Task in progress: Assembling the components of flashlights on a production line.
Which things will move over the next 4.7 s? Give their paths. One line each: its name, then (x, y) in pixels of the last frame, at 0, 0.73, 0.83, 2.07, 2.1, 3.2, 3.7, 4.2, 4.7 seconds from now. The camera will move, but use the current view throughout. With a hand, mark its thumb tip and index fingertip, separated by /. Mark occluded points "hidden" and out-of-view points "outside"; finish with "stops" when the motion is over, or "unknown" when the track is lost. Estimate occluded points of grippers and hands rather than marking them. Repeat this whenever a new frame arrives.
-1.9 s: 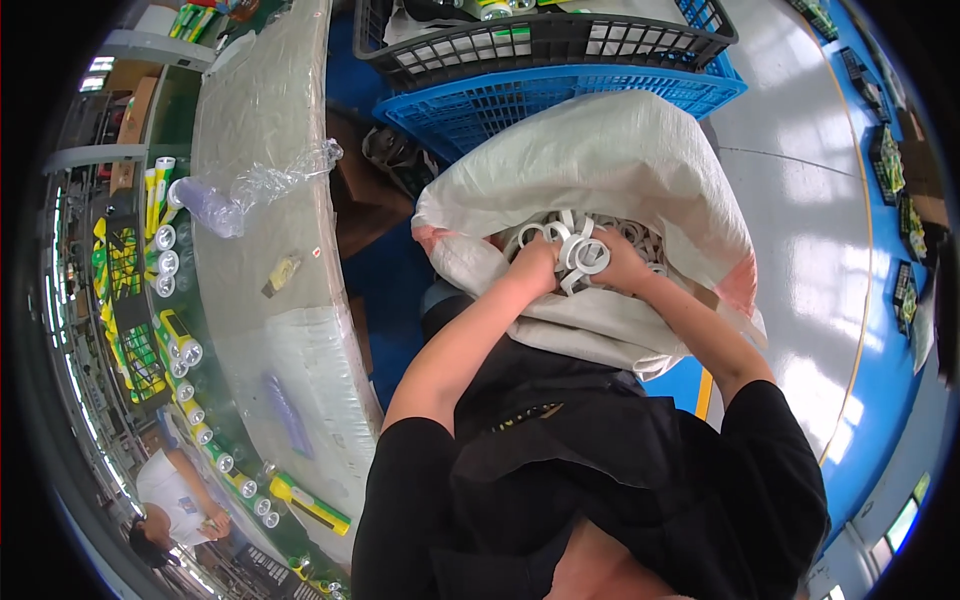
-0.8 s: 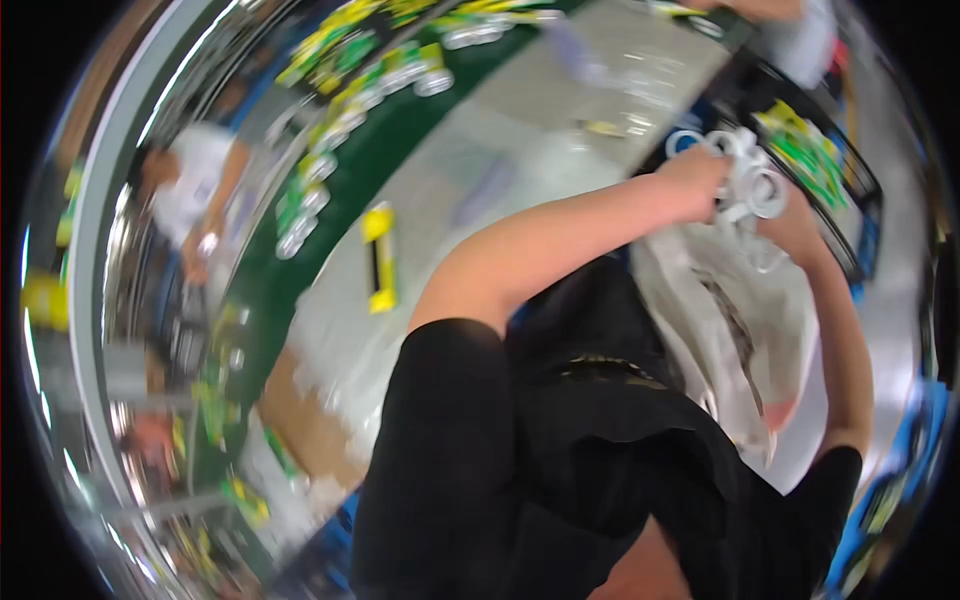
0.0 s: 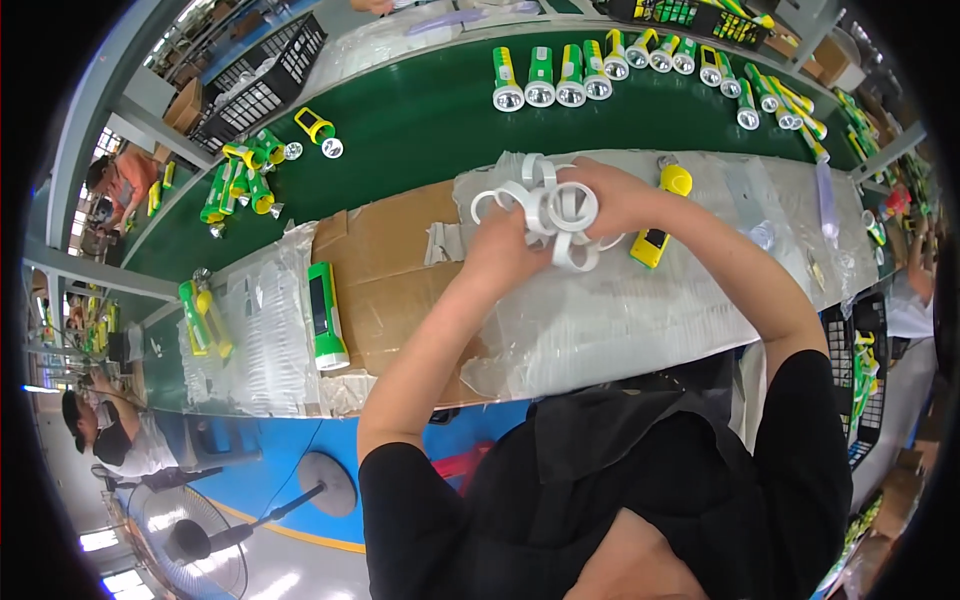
bunch of white plastic rings: (549, 213) (562, 235) stops
bunch of three green and yellow flashlights: (202, 316) (202, 316) (202, 316) (212, 325) (214, 321) (249, 275) (274, 208) (594, 130) (745, 170)
white plastic ring: hidden (408, 115) (408, 115) (482, 184) (483, 184) hidden hidden hidden hidden
left hand: (558, 250)/(550, 201) (549, 262)/(566, 232) (551, 245)/(555, 221) (210, 312)/(187, 335) (213, 315)/(191, 339) (271, 293)/(237, 306) (292, 244)/(287, 228) (594, 182)/(576, 162) (730, 211)/(710, 163)
right hand: (578, 237)/(551, 190) (531, 137)/(496, 112) (497, 129)/(464, 103) (537, 190)/(514, 187) (540, 191)/(515, 187) (629, 204)/(623, 186) (736, 218)/(728, 202) (804, 269)/(801, 255) (846, 274)/(847, 263)

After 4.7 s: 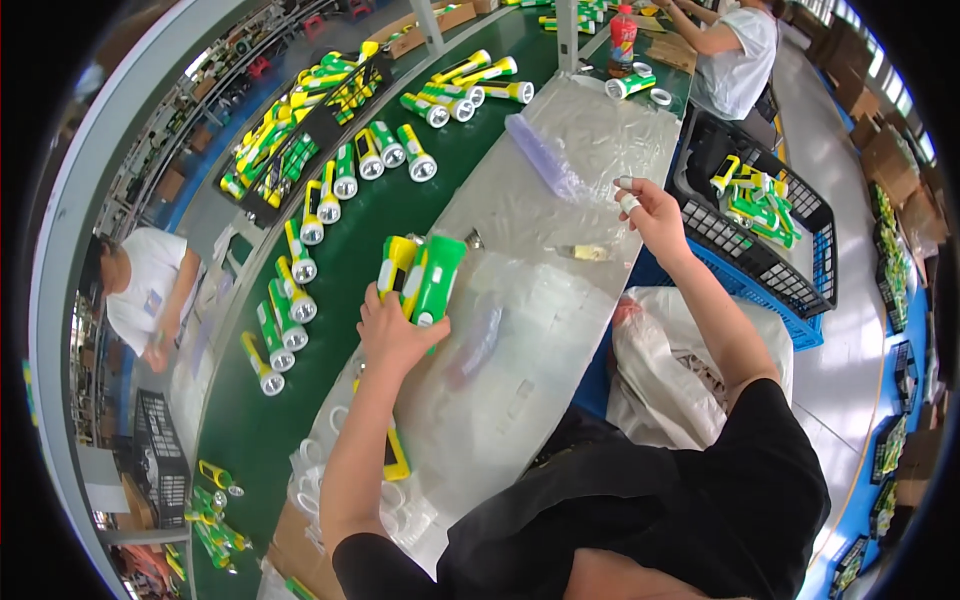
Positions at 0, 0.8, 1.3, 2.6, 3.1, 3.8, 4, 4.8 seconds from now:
bunch of three green and yellow flashlights: (418, 276) (436, 281) (446, 284) (433, 298) stops
green and yellow flashlight: (629, 85) (625, 82) (618, 64) (397, 565) (425, 565) (474, 531) (458, 491) (475, 458)
white plastic ring: (615, 88) (617, 66) (617, 53) (367, 509) (405, 530) hidden hidden (436, 472)
right hand: (623, 198)/(615, 184) (637, 97)/(621, 73) (617, 74)/(637, 49) (455, 529)/(436, 529) (495, 536)/(484, 521) (496, 507)/(501, 488) (515, 456)/(483, 435) (509, 439)/(482, 392)

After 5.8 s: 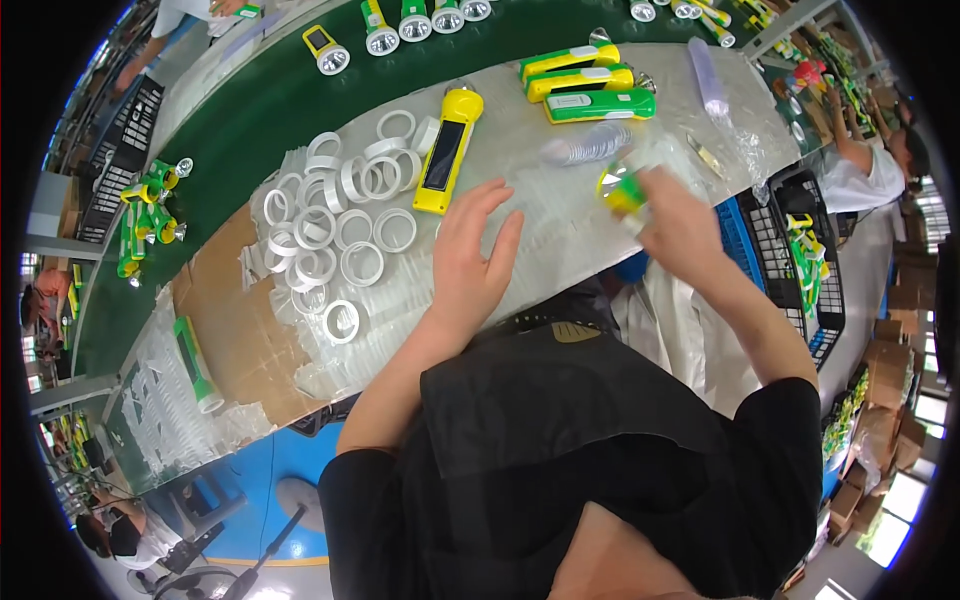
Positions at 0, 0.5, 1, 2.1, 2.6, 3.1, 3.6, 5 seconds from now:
green and yellow flashlight: (626, 195) (672, 195) (643, 245) (608, 308) (615, 301) (598, 258) (587, 262) (571, 249)
left hand: (514, 220)/(506, 193) (544, 237)/(538, 210) (573, 242)/(570, 206) (583, 283)/(591, 272) (566, 262)/(569, 256) (560, 234)/(556, 241) (554, 238)/(540, 235) (553, 214)/(576, 183)
right hand: (635, 221)/(633, 167) (663, 230)/(686, 180) (631, 270)/(648, 208) (603, 335)/(576, 284) (620, 308)/(582, 273) (581, 290)/(577, 216) (575, 274)/(575, 227) (563, 221)/(537, 194)

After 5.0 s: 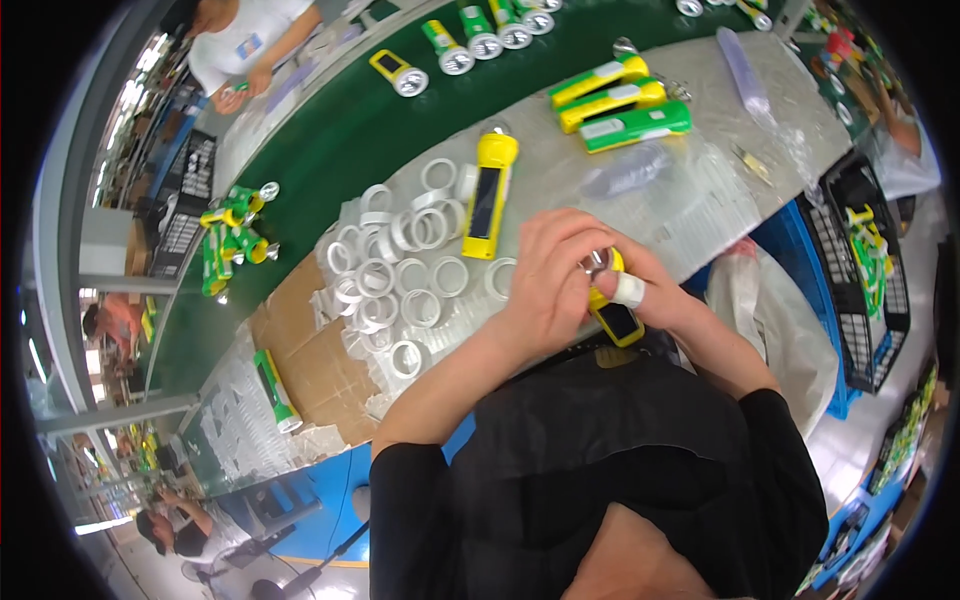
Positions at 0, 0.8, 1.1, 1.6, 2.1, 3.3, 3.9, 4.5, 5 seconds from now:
green and yellow flashlight: (609, 297) (618, 199) (610, 198) (617, 201) (640, 200) (677, 179) (615, 244) (311, 123) (361, 94)
white plastic ring: (439, 174) (446, 176) (443, 134) (607, 169) (659, 166) hidden (592, 210) (318, 127) (376, 99)
left hand: (585, 267)/(609, 232) (457, 190)/(440, 169) (464, 165)/(450, 159) (607, 217)/(607, 180) (657, 226)/(658, 174) (701, 203)/(692, 165) (633, 231)/(591, 165) (324, 124)/(306, 127) (277, 196)/(264, 212)
right hand: (598, 271)/(576, 241) (612, 192)/(604, 149) (607, 193)/(598, 152) (610, 201)/(603, 141) (677, 202)/(669, 148) (707, 164)/(712, 135) (621, 286)/(603, 268) (445, 123)/(430, 86) (448, 147)/(424, 121)

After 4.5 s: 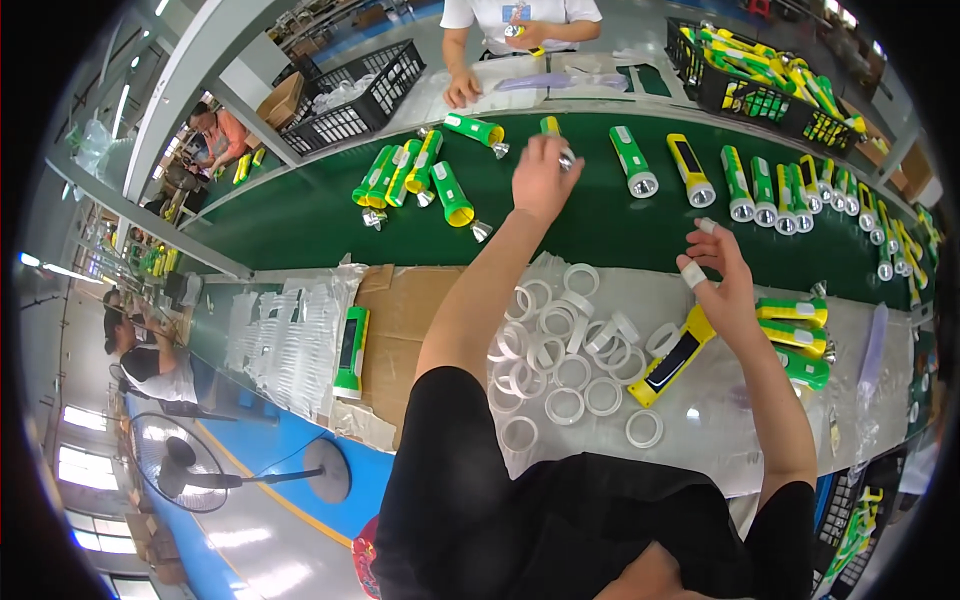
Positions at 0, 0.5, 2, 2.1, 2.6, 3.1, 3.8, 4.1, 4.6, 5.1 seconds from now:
green and yellow flashlight: (557, 144) (630, 163) stops
green and yellow flashlight: (453, 195) (457, 180) (713, 505) (717, 505) (741, 490) (736, 489) (704, 504) (755, 476) (751, 458) (764, 476)
white plastic ring: (643, 429) (643, 429) (643, 429) (643, 429) (643, 429) (643, 429) (643, 429) (643, 429) (762, 436) (767, 446)
white plastic ring: (567, 159) (644, 184) stops
left hand: (572, 159)/(554, 147) (471, 176)/(445, 177) (724, 521)/(746, 464) (722, 521)/(750, 457) (698, 353)/(724, 333) (743, 438)/(770, 417) (704, 478)/(737, 461) (659, 440)/(662, 399) (740, 462)/(751, 432) (739, 470)/(766, 443)
right hand: (687, 266)/(698, 225) (686, 296)/(687, 264) (697, 476)/(703, 435) (712, 472)/(715, 431) (772, 464)/(743, 430) (771, 462)/(737, 428) (713, 479)/(706, 444) (767, 476)/(758, 420) (741, 437)/(757, 399) (758, 469)/(783, 411)

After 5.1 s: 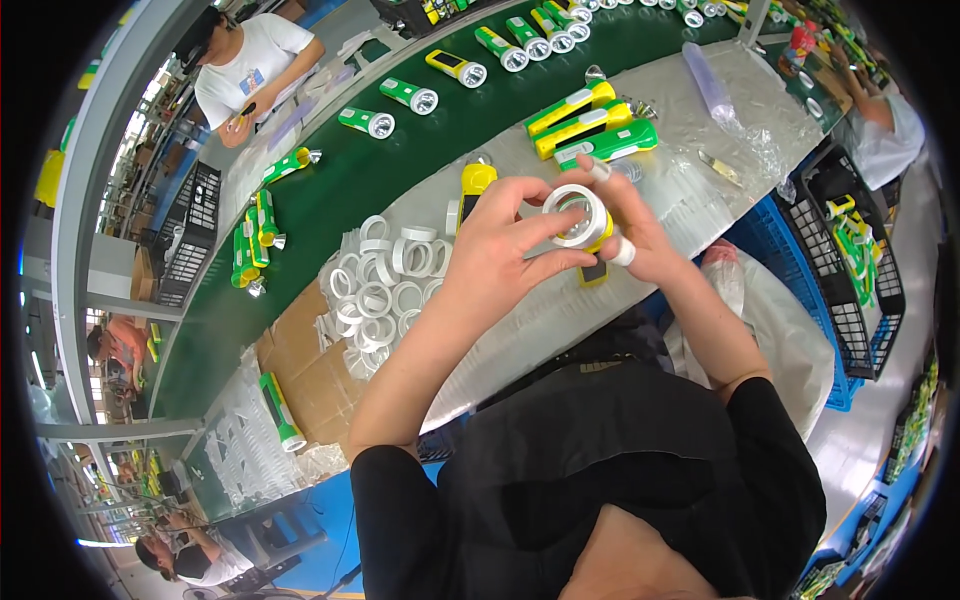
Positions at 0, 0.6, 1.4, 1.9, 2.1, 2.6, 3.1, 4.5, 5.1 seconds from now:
green and yellow flashlight: (590, 240) (618, 245) (612, 239) (611, 234) (580, 287) (344, 139) (339, 151) stops
yellow flashlight with solar panel: (477, 186) (477, 186) (477, 186) (477, 186) (477, 186) (477, 186) (460, 219) (619, 297) (590, 298)
white plastic ring: (574, 216) (624, 210) (628, 187) (607, 205) (543, 249) (336, 152) (339, 171) stops
left hand: (583, 260)/(578, 215) (628, 244)/(623, 205) (636, 231)/(623, 199) (624, 239)/(601, 199) (587, 279)/(570, 216) (357, 140)/(331, 142) (462, 182)/(456, 180) (554, 266)/(543, 228) (570, 277)/(567, 236)
right hand: (594, 243)/(578, 179) (642, 236)/(629, 201) (622, 211)/(657, 174) (585, 264)/(601, 234) (599, 353)/(563, 318) (493, 155)/(500, 146) (482, 173)/(493, 191) (613, 265)/(596, 245) (582, 272)/(555, 253)

